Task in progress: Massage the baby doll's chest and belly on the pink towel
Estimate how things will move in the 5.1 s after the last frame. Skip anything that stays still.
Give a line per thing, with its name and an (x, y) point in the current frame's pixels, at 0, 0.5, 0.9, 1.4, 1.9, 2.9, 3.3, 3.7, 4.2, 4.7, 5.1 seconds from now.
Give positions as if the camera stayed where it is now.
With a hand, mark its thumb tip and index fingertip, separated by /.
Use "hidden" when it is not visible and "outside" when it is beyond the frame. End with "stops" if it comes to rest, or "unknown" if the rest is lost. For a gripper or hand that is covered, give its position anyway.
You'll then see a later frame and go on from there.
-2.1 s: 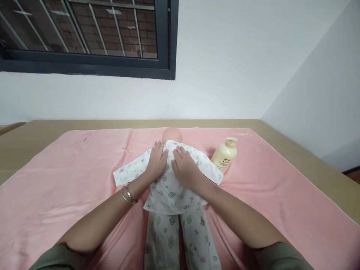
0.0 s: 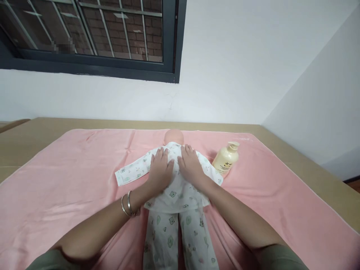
left hand: (171, 159)/(168, 148) (170, 157)/(169, 147) (174, 163)/(175, 151) (174, 168)/(173, 154) (171, 159)/(170, 149) (168, 160)/(165, 147) (169, 160)/(167, 149) (199, 139)/(209, 139) (213, 149)/(221, 154) (185, 157)/(205, 165) (172, 162)/(184, 155)
right hand: (180, 156)/(181, 146) (177, 157)/(179, 147) (183, 149)/(182, 143) (178, 151)/(178, 143) (180, 158)/(182, 150) (172, 161)/(173, 149) (174, 165)/(173, 152) (238, 144)/(231, 149) (235, 147)/(232, 154) (186, 156)/(187, 134) (146, 231)/(150, 173)

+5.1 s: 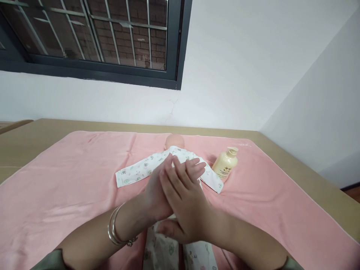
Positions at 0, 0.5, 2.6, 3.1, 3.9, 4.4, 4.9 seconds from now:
left hand: (175, 165)/(186, 159) (185, 176)/(199, 175) (175, 163)/(193, 156) (173, 157)/(194, 155) (141, 135)/(159, 132) (164, 161)/(166, 150) (165, 164)/(166, 151)
right hand: (150, 232)/(154, 175) (166, 226)/(164, 169) (154, 224)/(160, 171) (169, 195)/(169, 158) (181, 159)/(182, 142) (175, 176)/(169, 164) (174, 181)/(167, 168)

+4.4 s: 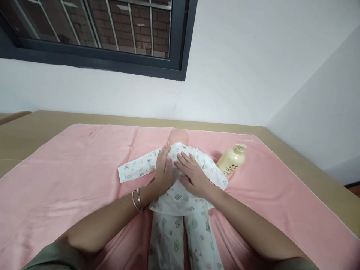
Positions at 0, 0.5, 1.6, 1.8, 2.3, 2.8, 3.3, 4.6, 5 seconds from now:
left hand: (169, 157)/(170, 146) (170, 160)/(171, 147) (173, 159)/(174, 148) (174, 160)/(175, 148) (176, 160)/(176, 148) (179, 166)/(175, 152) (175, 167)/(176, 153) (174, 154)/(170, 143) (172, 154)/(171, 144)
right hand: (179, 172)/(173, 160) (179, 178)/(171, 164) (177, 179)/(173, 161) (189, 170)/(185, 158) (184, 155)/(182, 146) (184, 156)/(185, 146) (183, 158)/(185, 147) (181, 156)/(183, 144) (179, 161)/(181, 148)

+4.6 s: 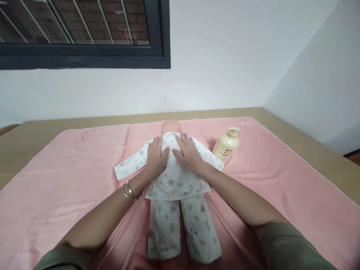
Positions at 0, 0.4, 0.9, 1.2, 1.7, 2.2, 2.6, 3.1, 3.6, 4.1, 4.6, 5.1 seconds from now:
left hand: (167, 147)/(163, 137) (165, 147)/(163, 137) (166, 149)/(164, 139) (170, 157)/(168, 144) (173, 162)/(169, 147) (168, 148)/(164, 138) (168, 150)/(164, 139) (167, 151)/(164, 141) (169, 153)/(165, 141) (168, 153)/(165, 140) (166, 151)/(166, 140) (170, 152)/(166, 140)
right hand: (174, 148)/(176, 136) (173, 153)/(174, 140) (175, 152)/(174, 142) (178, 145)/(180, 137) (177, 147)/(178, 137) (178, 147)/(178, 136) (181, 141)/(183, 134) (178, 146)/(177, 137) (175, 150)/(174, 140) (176, 150)/(175, 141) (178, 158)/(174, 150) (178, 146)/(178, 136)

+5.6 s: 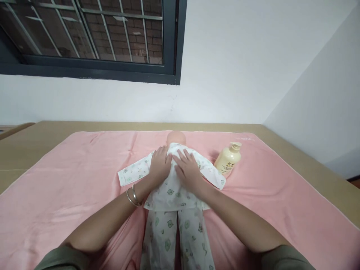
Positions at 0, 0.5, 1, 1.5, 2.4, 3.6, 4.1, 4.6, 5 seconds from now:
left hand: (170, 153)/(170, 146) (170, 155)/(170, 147) (172, 157)/(173, 149) (166, 161)/(166, 148) (208, 139)/(217, 142) (168, 133)/(182, 136) (171, 133)/(193, 133) (167, 154)/(167, 147) (167, 165)/(164, 153)
right hand: (177, 165)/(173, 153) (174, 169)/(173, 156) (177, 170)/(175, 158) (174, 166)/(173, 151) (228, 148)/(232, 136) (169, 191)/(160, 165) (168, 190)/(170, 157) (179, 163)/(174, 149) (183, 167)/(176, 160)

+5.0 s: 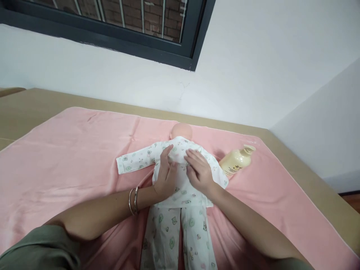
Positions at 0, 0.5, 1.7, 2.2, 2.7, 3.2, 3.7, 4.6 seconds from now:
left hand: (175, 160)/(172, 146) (178, 160)/(171, 146) (178, 155)/(182, 148) (179, 154)/(180, 143) (176, 151)/(179, 141) (175, 150)/(177, 140) (175, 149)/(173, 140) (178, 153)/(175, 141)
right hand: (189, 163)/(181, 154) (189, 169)/(182, 157) (192, 160)/(188, 150) (189, 151)/(189, 141) (181, 160)/(182, 147) (182, 159)/(184, 146) (181, 159)/(181, 146) (186, 155)/(186, 144)

